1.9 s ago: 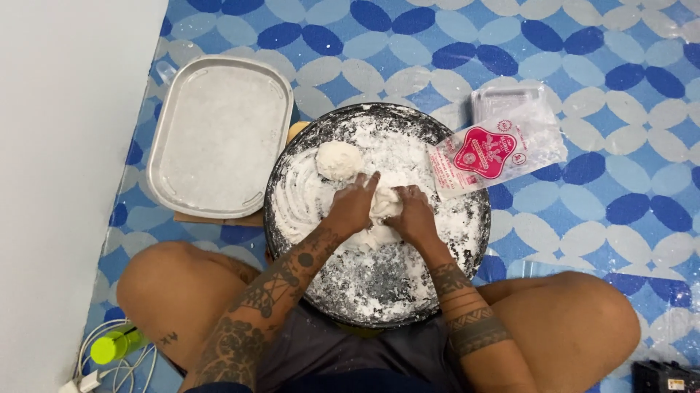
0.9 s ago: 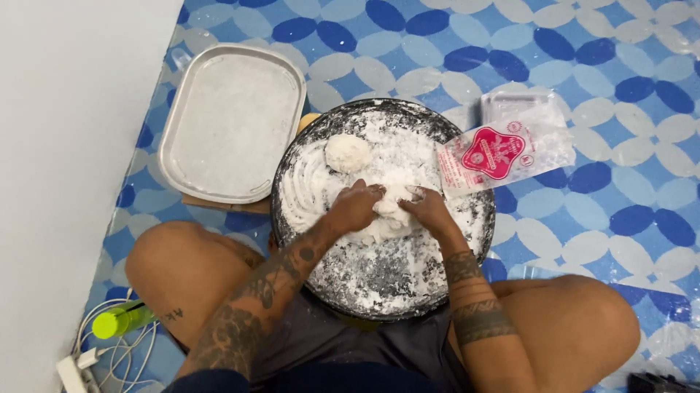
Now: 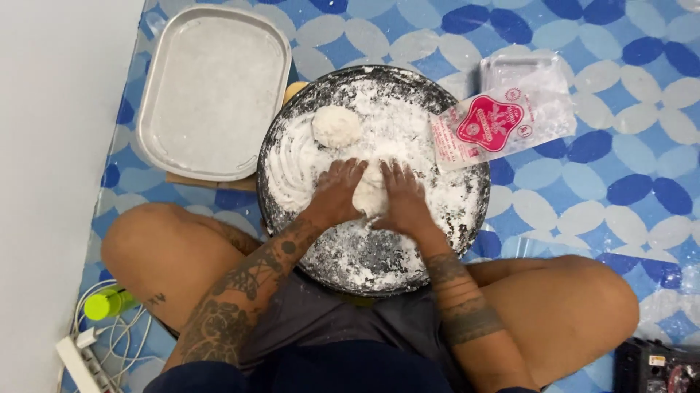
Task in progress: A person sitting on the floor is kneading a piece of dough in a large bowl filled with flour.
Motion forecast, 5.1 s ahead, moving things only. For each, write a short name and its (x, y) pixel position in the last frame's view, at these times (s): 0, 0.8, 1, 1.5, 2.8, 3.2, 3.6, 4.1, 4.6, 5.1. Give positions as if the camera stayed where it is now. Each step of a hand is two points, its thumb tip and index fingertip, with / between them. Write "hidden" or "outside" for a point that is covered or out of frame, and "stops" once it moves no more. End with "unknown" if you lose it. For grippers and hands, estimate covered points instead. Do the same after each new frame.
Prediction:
large lump of white dough: (371, 192) (364, 191) (361, 188) (373, 191) (358, 195) (360, 187) (364, 180) (360, 184) (364, 182) (377, 180)
left hand: (363, 217)/(365, 164) (353, 212)/(348, 182) (346, 175)/(327, 177) (344, 178)/(319, 171) (359, 195)/(345, 188) (370, 213)/(338, 158) (358, 174)/(345, 157) (348, 154)/(354, 164) (351, 179)/(345, 156) (385, 202)/(359, 161)
right hand: (372, 232)/(381, 166) (379, 204)/(389, 166) (380, 202)/(390, 162) (392, 188)/(401, 136) (367, 225)/(362, 175) (371, 203)/(370, 174) (355, 216)/(367, 181) (342, 215)/(365, 163) (351, 194)/(355, 171) (388, 186)/(408, 173)

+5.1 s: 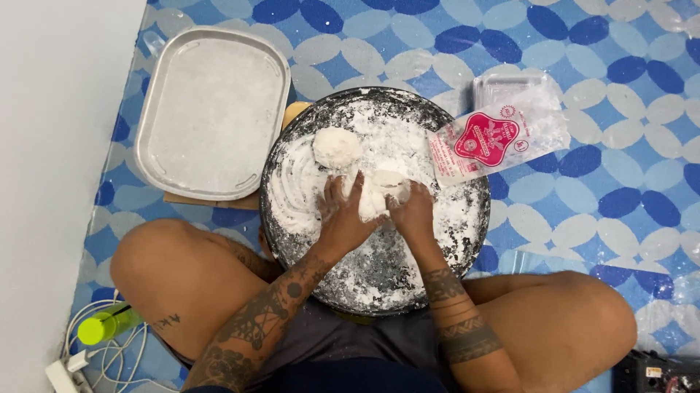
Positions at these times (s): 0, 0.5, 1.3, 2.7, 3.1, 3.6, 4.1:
large lump of white dough: (378, 195) (383, 199) (377, 201) (366, 199) (379, 202) (374, 199) (354, 202)
left hand: (388, 218)/(361, 177) (374, 229)/(359, 177) (370, 234)/(357, 178) (396, 251)/(364, 198) (391, 224)/(374, 201) (378, 213)/(368, 203) (347, 194)/(353, 194)
right hand: (389, 202)/(408, 188) (385, 198)/(407, 197) (381, 192)/(387, 193) (383, 196)/(392, 186) (407, 200)/(404, 200) (379, 193)/(391, 193) (358, 212)/(362, 187)

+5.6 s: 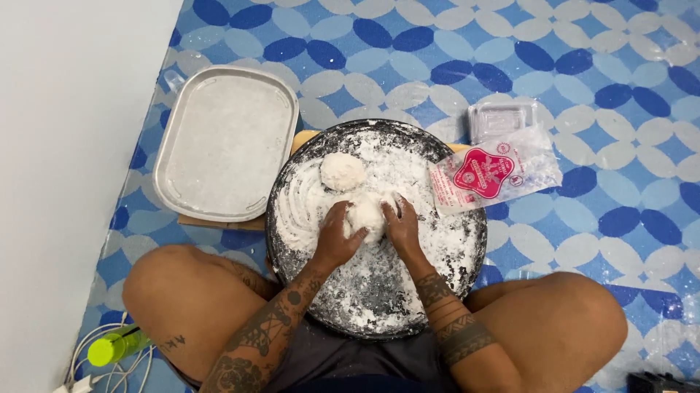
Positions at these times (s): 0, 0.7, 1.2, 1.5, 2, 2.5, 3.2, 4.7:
left hand: (366, 232)/(352, 207) (346, 200)/(340, 197) (347, 217)/(348, 206) (354, 220)/(334, 199) (370, 257)/(360, 207) (357, 234)/(349, 210) (356, 238)/(344, 202) (358, 213)/(330, 203)
right hand: (385, 208)/(393, 200) (354, 221)/(364, 205) (350, 233)/(360, 211) (361, 221)/(370, 211) (365, 216)/(369, 208) (377, 212)/(387, 186) (358, 216)/(368, 216) (351, 244)/(364, 232)

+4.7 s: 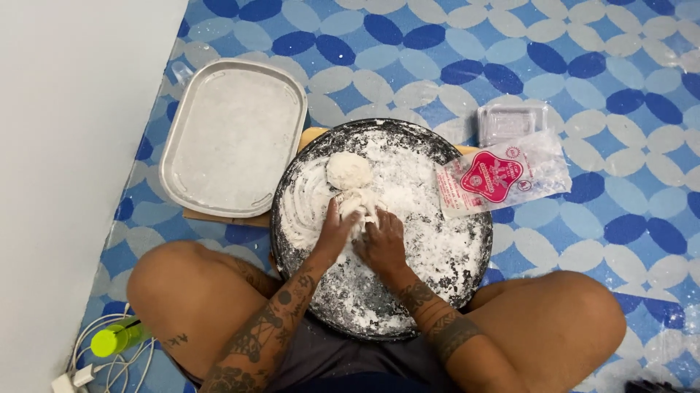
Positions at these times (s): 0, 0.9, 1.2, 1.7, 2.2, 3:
large lump of white dough: (359, 210) (367, 214) (363, 209) (366, 208) (365, 202) (383, 223)
left hand: (362, 211)/(334, 200) (365, 228)/(331, 192) (366, 231)/(329, 205) (367, 232)/(349, 212) (360, 218)/(344, 200) (378, 247)/(355, 208)
right hand: (354, 241)/(368, 230) (372, 235)/(406, 209) (370, 235)/(389, 213) (376, 220)/(381, 204) (374, 230)/(390, 202) (403, 222)/(407, 217)

